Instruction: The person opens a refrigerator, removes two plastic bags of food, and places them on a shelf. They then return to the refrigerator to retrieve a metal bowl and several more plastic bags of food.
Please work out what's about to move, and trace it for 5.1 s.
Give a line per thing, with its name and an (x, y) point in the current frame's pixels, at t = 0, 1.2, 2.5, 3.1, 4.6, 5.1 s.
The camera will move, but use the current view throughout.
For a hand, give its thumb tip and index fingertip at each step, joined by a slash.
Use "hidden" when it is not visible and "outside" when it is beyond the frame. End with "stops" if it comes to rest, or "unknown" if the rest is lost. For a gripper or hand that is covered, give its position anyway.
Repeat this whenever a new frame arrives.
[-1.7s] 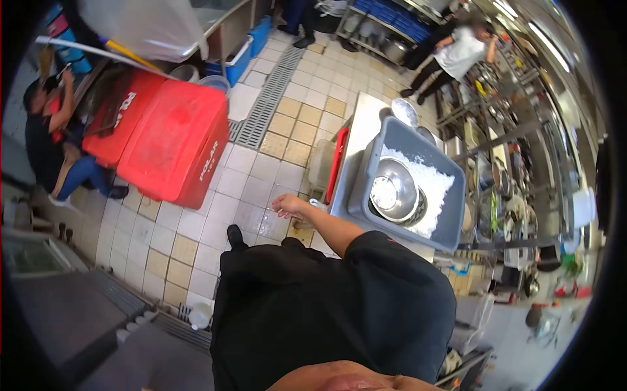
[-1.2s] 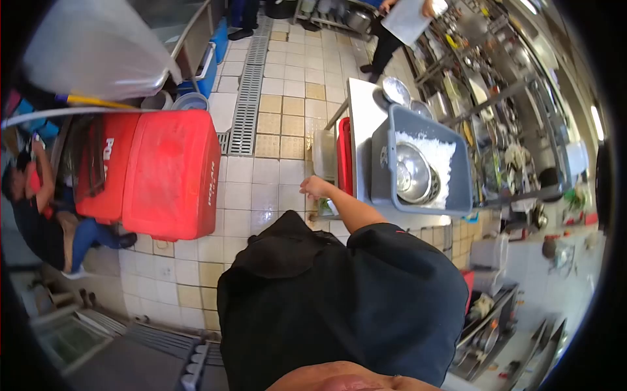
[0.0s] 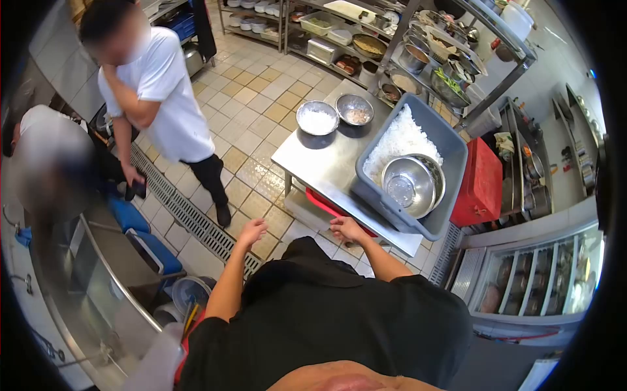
left hand: (267, 224)/(265, 221) (236, 122)/(237, 120) (203, 67)/(203, 71) (213, 38)/(212, 41) (216, 15)/(216, 17) outside
right hand: (332, 227)/(331, 224) (257, 94)/(259, 97) (274, 51)/(277, 53) (272, 26)/(273, 28) outside outside

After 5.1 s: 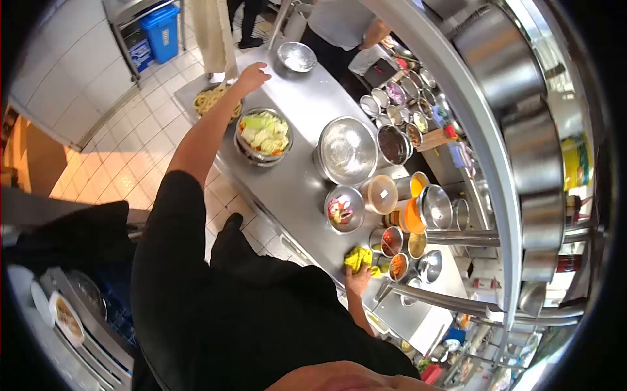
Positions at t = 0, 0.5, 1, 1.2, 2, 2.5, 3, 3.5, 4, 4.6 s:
yellow cloth: (360, 259) (364, 260) (364, 270) (370, 279) (380, 297) (421, 341) (457, 316) (422, 380) (425, 373) (438, 340)
shallow steel bowl with white residue: (296, 58) (292, 62) (309, 64) (340, 97) (369, 361) (360, 382) outside outside outside outside
left hand: (270, 79)/(266, 70) (286, 78)/(286, 75) (301, 70)/(293, 71) (318, 109)/(315, 104) (366, 299)/(378, 287) (413, 331)/(417, 327) (457, 311)/(456, 306) (416, 371)/(418, 370) (421, 363)/(423, 362) (434, 334)/(437, 331)
right hand: (349, 267)/(364, 262) (345, 263)/(359, 263) (338, 274)/(355, 270) (346, 277)/(360, 276) (352, 368)/(351, 363) (347, 387)/(347, 383) outside outside outside outside

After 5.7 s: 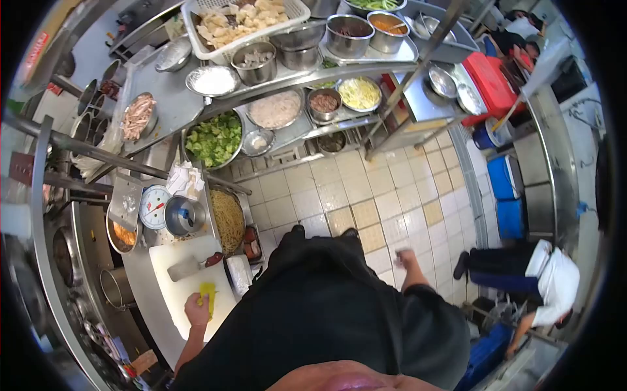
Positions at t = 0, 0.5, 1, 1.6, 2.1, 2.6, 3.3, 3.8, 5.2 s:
yellow cloth: (207, 296) (220, 313) hidden hidden (275, 289) (275, 289) hidden hidden hidden
grey refrigerator door: (543, 73) (543, 73) (543, 73) (543, 73) (543, 73) (543, 73) (543, 73) (543, 73) outside
left hand: (203, 296)/(200, 298) (225, 317)/(209, 314) (363, 185)/(361, 180) (501, 120)/(503, 120) (503, 100)/(504, 99) (498, 65)/(498, 63) (450, 68)/(451, 70) (434, 30)/(431, 32) outside
right hand: (396, 252)/(395, 255) (434, 236)/(432, 238) (450, 221)/(449, 221) (473, 240)/(471, 240) (513, 156)/(512, 156) (517, 141)/(516, 143) (475, 35)/(473, 38) outside outside

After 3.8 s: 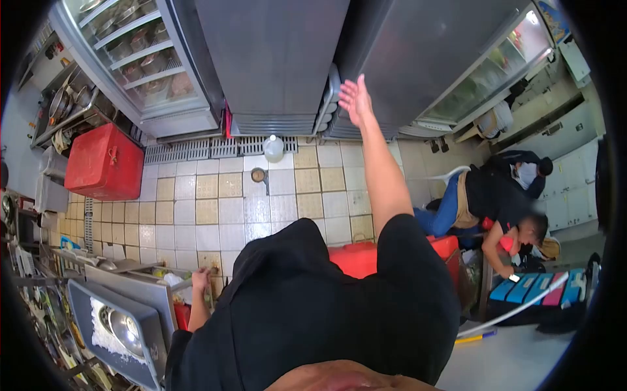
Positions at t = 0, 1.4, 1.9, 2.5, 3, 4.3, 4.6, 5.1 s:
grey refrigerator door: (274, 54) (218, 58) (133, 99) (144, 102) (182, 98) (182, 98) hidden hidden
deep steel bowl of seafood: hidden (299, 62) hidden hidden (276, 67) (310, 229) (353, 269) (376, 286)
left hand: (209, 268)/(208, 266) (267, 158)/(256, 142) (176, 160)/(161, 161) (156, 158)/(145, 165) (263, 118)/(259, 121) (342, 235)/(340, 244) (384, 274)/(382, 275) (395, 282)/(394, 283)
right hand: (363, 77)/(346, 83) (345, 105)/(338, 111) (351, 159)/(351, 163) (287, 89)/(287, 96) (297, 67)/(297, 70) (316, 208)/(308, 210) (353, 254)/(348, 256) (288, 156)/(290, 159)

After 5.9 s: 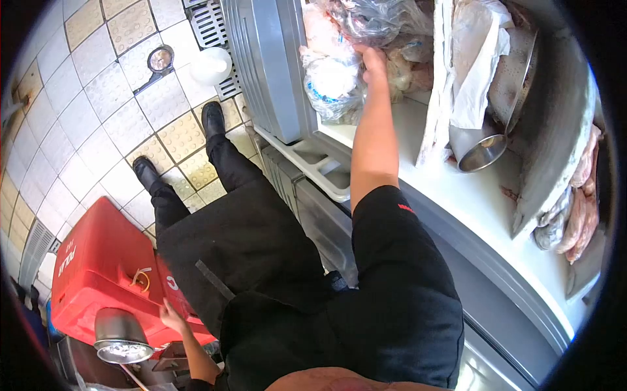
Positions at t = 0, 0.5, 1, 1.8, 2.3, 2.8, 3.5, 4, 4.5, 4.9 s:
bag of pink meat with blue print: (323, 29) (323, 29) (323, 29) (350, 34) (218, 73) (183, 110) (161, 124) (239, 40) (348, 15) (345, 15)
knotted bag of pale meat: hidden hidden hidden hidden hidden outside outside (358, 31) (380, 51) (320, 30)
large clear bag of food: (377, 20) (373, 18) outside (341, 0) outside (381, 11) (386, 53) stops
left hand: (164, 300)/(171, 308) (254, 63)/(248, 58) (329, 33)/(305, 9) (350, 47)/(339, 26) (199, 89)/(193, 71) (166, 130)/(162, 110) (140, 148)/(144, 124) (227, 48)/(225, 29) (333, 32)/(322, 9) (326, 58)/(312, 12)
right hand: (358, 46)/(359, 44) (354, 43)/(354, 41) outside (388, 61)/(390, 56) outside (347, 28)/(358, 22) (343, 9)/outside (371, 47)/(375, 41) (402, 63)/(400, 60) (352, 43)/(349, 37)

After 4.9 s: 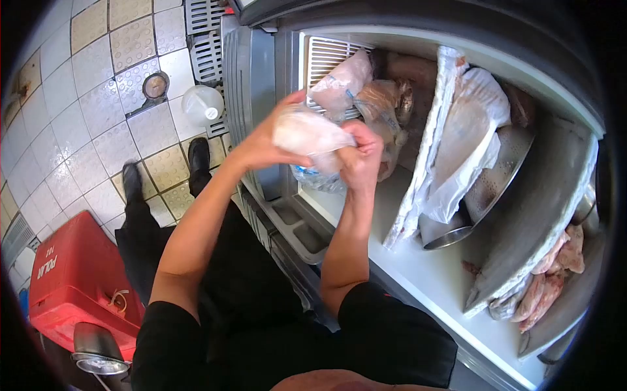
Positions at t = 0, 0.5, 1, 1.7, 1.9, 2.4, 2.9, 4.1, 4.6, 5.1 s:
knotted bag of pale meat: (310, 135) (226, 134) (221, 133) (228, 114) (224, 112) (178, 127) (99, 353) hidden hidden (41, 259)
bag of pale meat: (409, 68) hidden hidden (404, 68) (396, 68) (162, 183) outside hidden hidden hidden
large clear bag of food: (382, 108) (382, 108) (382, 108) (382, 108) (382, 108) (382, 108) (382, 108) (382, 108) (414, 119) hidden
left hand: (311, 160)/(306, 99) (216, 150)/(225, 124) (211, 149)/(222, 126) (219, 129)/(229, 111) (219, 126)/(226, 110) (174, 145)/(194, 135) (132, 369)/(116, 323) unknown
right hand: (340, 143)/(337, 137) (382, 56)/(382, 50) (394, 63)/(405, 51) (420, 79)/(430, 78) (414, 96)/(420, 94) (248, 159)/(272, 167) (133, 371)/(140, 379) (362, 174)/(355, 169) (395, 107)/(390, 107) (369, 124)/(381, 127)

